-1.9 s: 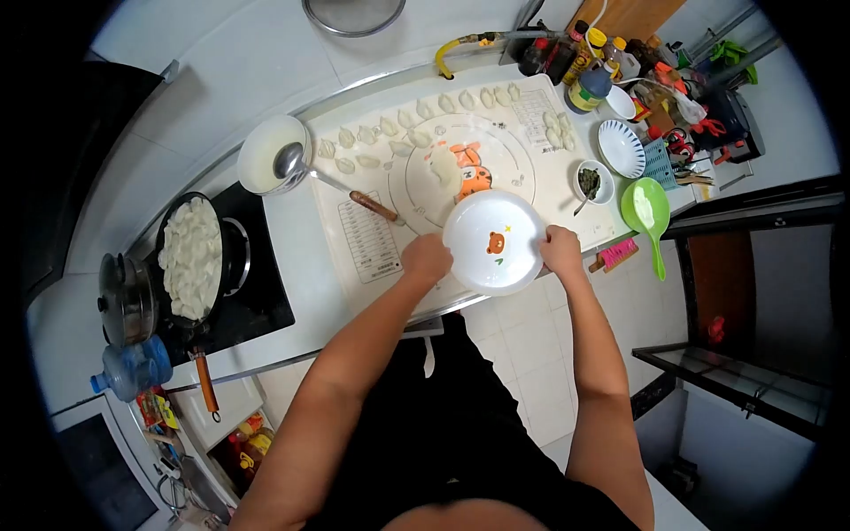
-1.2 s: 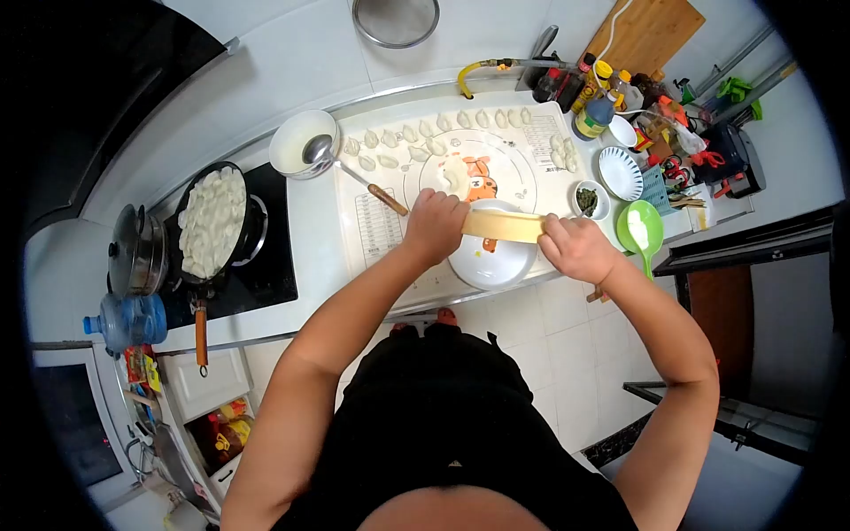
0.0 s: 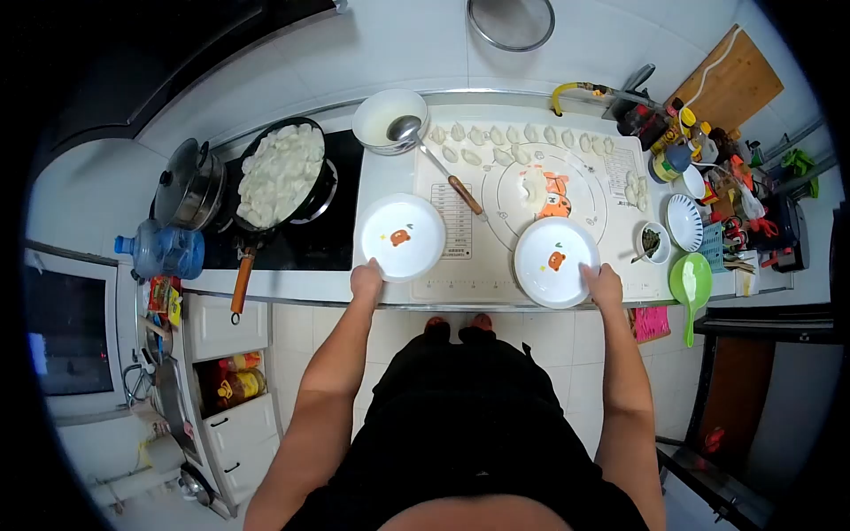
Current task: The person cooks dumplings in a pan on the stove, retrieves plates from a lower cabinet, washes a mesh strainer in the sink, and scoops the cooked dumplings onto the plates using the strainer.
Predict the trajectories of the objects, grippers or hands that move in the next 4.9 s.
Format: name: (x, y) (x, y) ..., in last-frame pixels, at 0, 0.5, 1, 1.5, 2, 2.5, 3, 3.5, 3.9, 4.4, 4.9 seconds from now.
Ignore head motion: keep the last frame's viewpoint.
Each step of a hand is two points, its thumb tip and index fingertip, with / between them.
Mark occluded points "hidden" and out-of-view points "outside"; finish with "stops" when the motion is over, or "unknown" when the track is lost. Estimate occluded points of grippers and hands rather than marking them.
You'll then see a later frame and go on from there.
white plate with bear print: (402, 238) (389, 222) stops
white plate with bear print: (556, 262) (560, 263) (581, 259) (409, 265) (149, 354) (119, 404) (116, 348) (334, 304) (469, 267) (463, 259) (463, 259)
left hand: (374, 258)/(374, 271) (373, 246)/(381, 254) (374, 248)/(384, 259) (362, 313)/(379, 317) (200, 418)/(203, 413) (211, 453)/(211, 450) (184, 424)/(185, 421) (183, 360)/(187, 358) (321, 302)/(328, 301) (328, 218)/(338, 216) (343, 197)/(359, 198)
right hand: (588, 267)/(599, 277) (596, 277)/(599, 283) (622, 274)/(624, 279) (469, 255)/(474, 263) (131, 343)/(134, 345) (114, 405)/(115, 403) (114, 337)/(114, 331) (364, 341)/(363, 336) (488, 299)/(487, 299) (544, 130)/(544, 147) (595, 100)/(603, 105)

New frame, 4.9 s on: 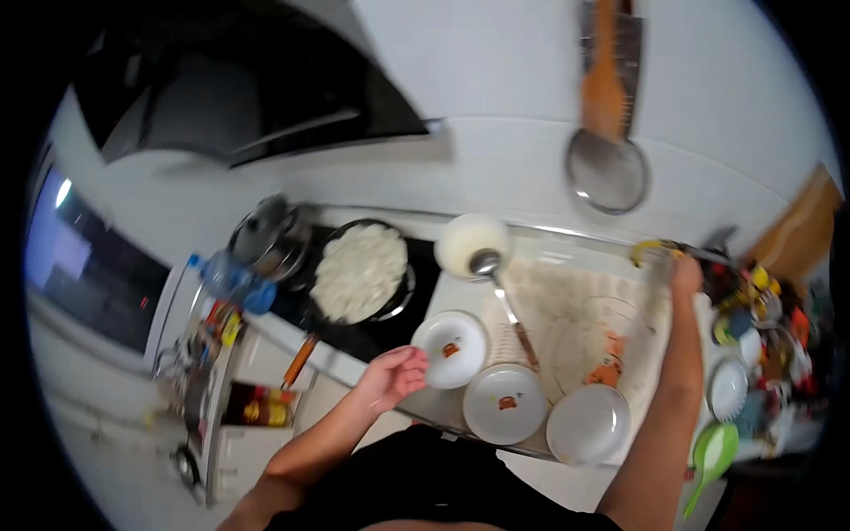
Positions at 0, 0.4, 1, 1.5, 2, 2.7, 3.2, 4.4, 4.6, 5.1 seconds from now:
mesh strainer with wooden handle: (607, 171) (607, 171) (607, 171) (620, 168) (769, 211) (307, 355) (181, 437) (193, 398) (194, 395) (196, 386)
curved chrome faucet with white base: (173, 350) (173, 350) (173, 350) (173, 350) (173, 350) (173, 350) (173, 350) (172, 363) (166, 362) (166, 366)
left hand: (405, 349)/(420, 354) (420, 351)/(428, 356) (437, 364)/(447, 366) (425, 378)/(432, 379) (419, 374)/(426, 376) (346, 428)/(356, 428) (181, 436)/(190, 431) (188, 393)/(188, 391) (188, 390)/(188, 388) (181, 394)/(184, 395)
right hand: (673, 259)/(680, 265) (675, 257)/(677, 261) (690, 201)/(692, 212) (625, 68)/(618, 65) (761, 55)/(754, 58) (440, 348)/(418, 388) (161, 430)/(169, 434) (179, 343)/(181, 342) (175, 349)/(178, 346) (185, 383)/(186, 386)

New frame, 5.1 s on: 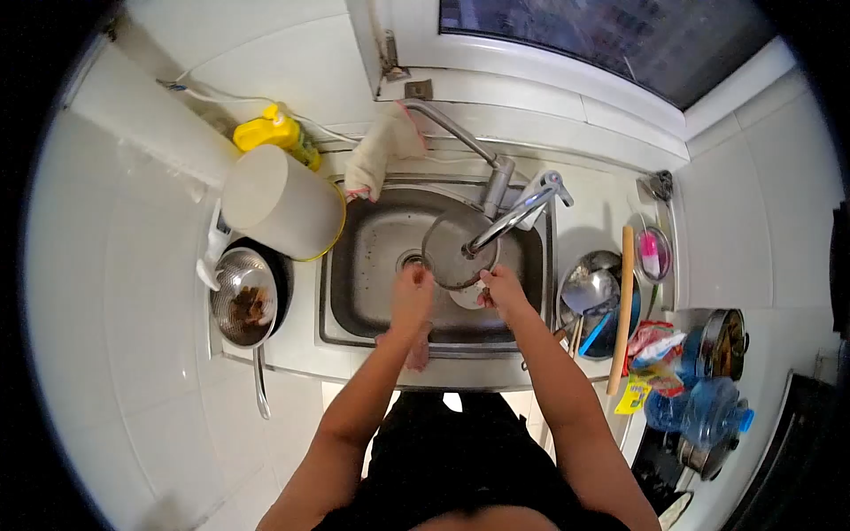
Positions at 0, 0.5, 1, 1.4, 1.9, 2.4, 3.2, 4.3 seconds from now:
mesh strainer with wooden handle: (460, 247) (456, 269) (467, 261) (460, 259) (448, 251) (427, 223) (456, 260) (427, 221)
left hand: (445, 278)/(441, 275) (484, 252)/(478, 230) (463, 247)/(455, 232) (454, 236)/(452, 227) (467, 246)/(468, 239) (392, 230)/(398, 223) (475, 246)/(471, 223) (397, 246)/(414, 241)
right hand: (480, 270)/(474, 275) (468, 289)/(468, 290) (475, 287)/(474, 294) (473, 284)/(469, 289) (456, 268)/(452, 273) (460, 220)/(448, 240) (463, 285)/(469, 295) (451, 241)/(452, 253)

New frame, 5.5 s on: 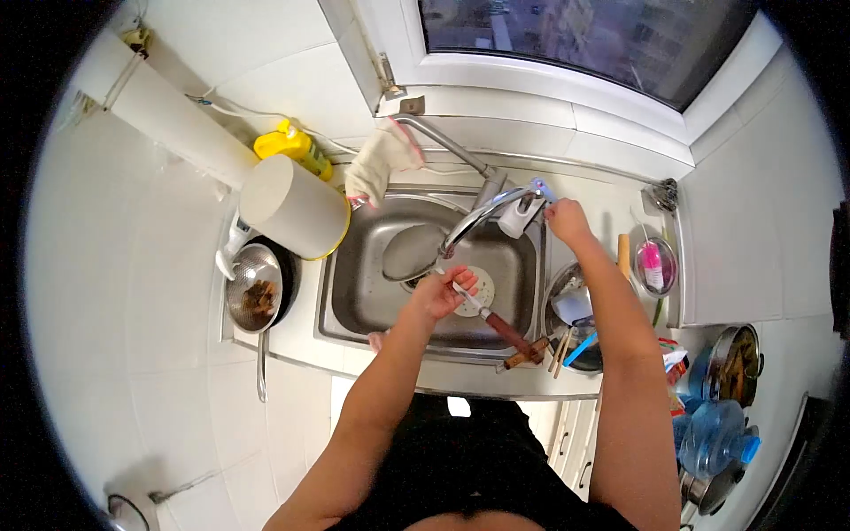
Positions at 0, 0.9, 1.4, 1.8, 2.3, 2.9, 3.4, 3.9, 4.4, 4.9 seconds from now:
mesh strainer with wooden handle: (414, 252) (383, 288) (364, 376) outside hidden outside outside outside outside outside
left hand: (448, 268)/(461, 267) (375, 325)/(383, 310) (330, 311)/(339, 284) (534, 506)/(551, 492) outside outside outside outside outside outside
right hand: (547, 213)/(550, 214) (431, 376)/(435, 357) (415, 456)/(422, 444) outside outside outside outside outside outside outside

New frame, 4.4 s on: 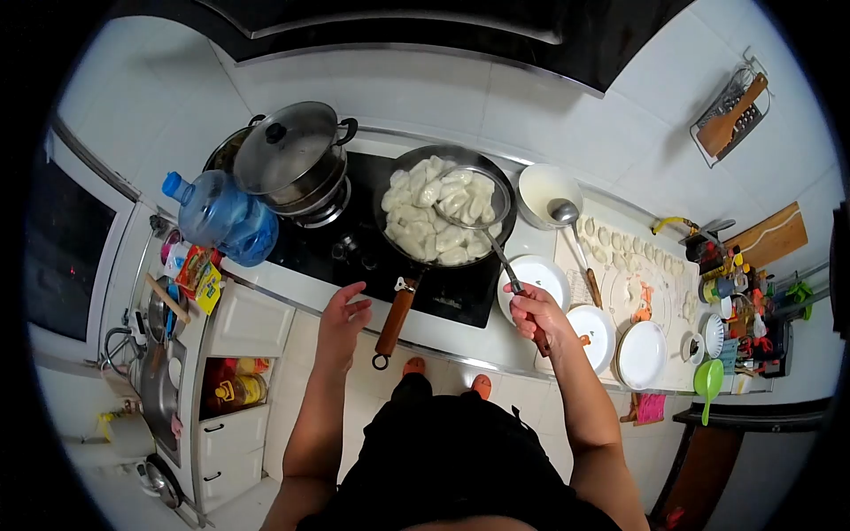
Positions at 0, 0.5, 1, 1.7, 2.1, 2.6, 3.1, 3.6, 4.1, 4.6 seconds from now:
mesh strainer with wooden handle: (469, 196) (467, 193) (466, 200) (457, 204) (544, 263) (566, 297) (563, 292) (584, 289) (589, 231) (458, 157)
left hand: (368, 312)/(361, 283) (374, 296)/(375, 277) (384, 299)/(388, 285) (382, 304)/(388, 292) (394, 303)/(402, 292) (461, 330)/(471, 324) (463, 334)/(469, 330) (465, 338)/(471, 334) (429, 320)/(438, 312) (401, 330)/(388, 300)
right hand: (516, 299)/(508, 292) (502, 322)/(499, 309) (491, 329)/(490, 317) (490, 324)/(487, 315) (563, 386)/(558, 376) (546, 394)/(551, 389) (539, 400)/(553, 390) (544, 401)/(562, 391) (578, 363)/(576, 352) (550, 241)/(553, 240)

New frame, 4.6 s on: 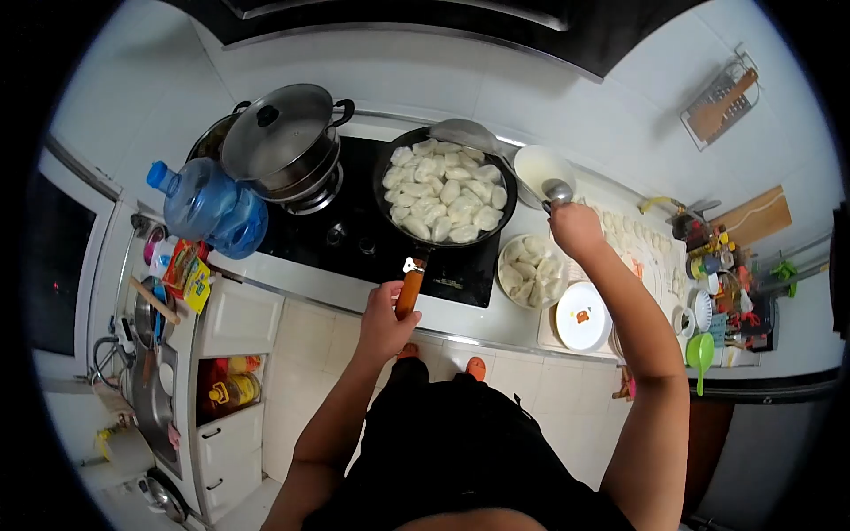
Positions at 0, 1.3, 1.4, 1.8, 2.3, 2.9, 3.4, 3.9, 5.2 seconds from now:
mesh strainer with wooden handle: (465, 137) (480, 182) (484, 182) (479, 174) hidden hidden (473, 176) (612, 303) (616, 320)
left hand: (415, 312)/(399, 282) (382, 299)/(372, 274) (382, 296)/(373, 272) (399, 290)/(396, 268) (394, 290)/(393, 270) (400, 291)/(399, 270) (393, 285)/(395, 263) (483, 319)/(491, 303) (533, 365)/(540, 355)
right hand: (557, 218)/(559, 217) (547, 275)/(544, 287) (546, 278)/(543, 289) (536, 281)/(539, 292) unknown

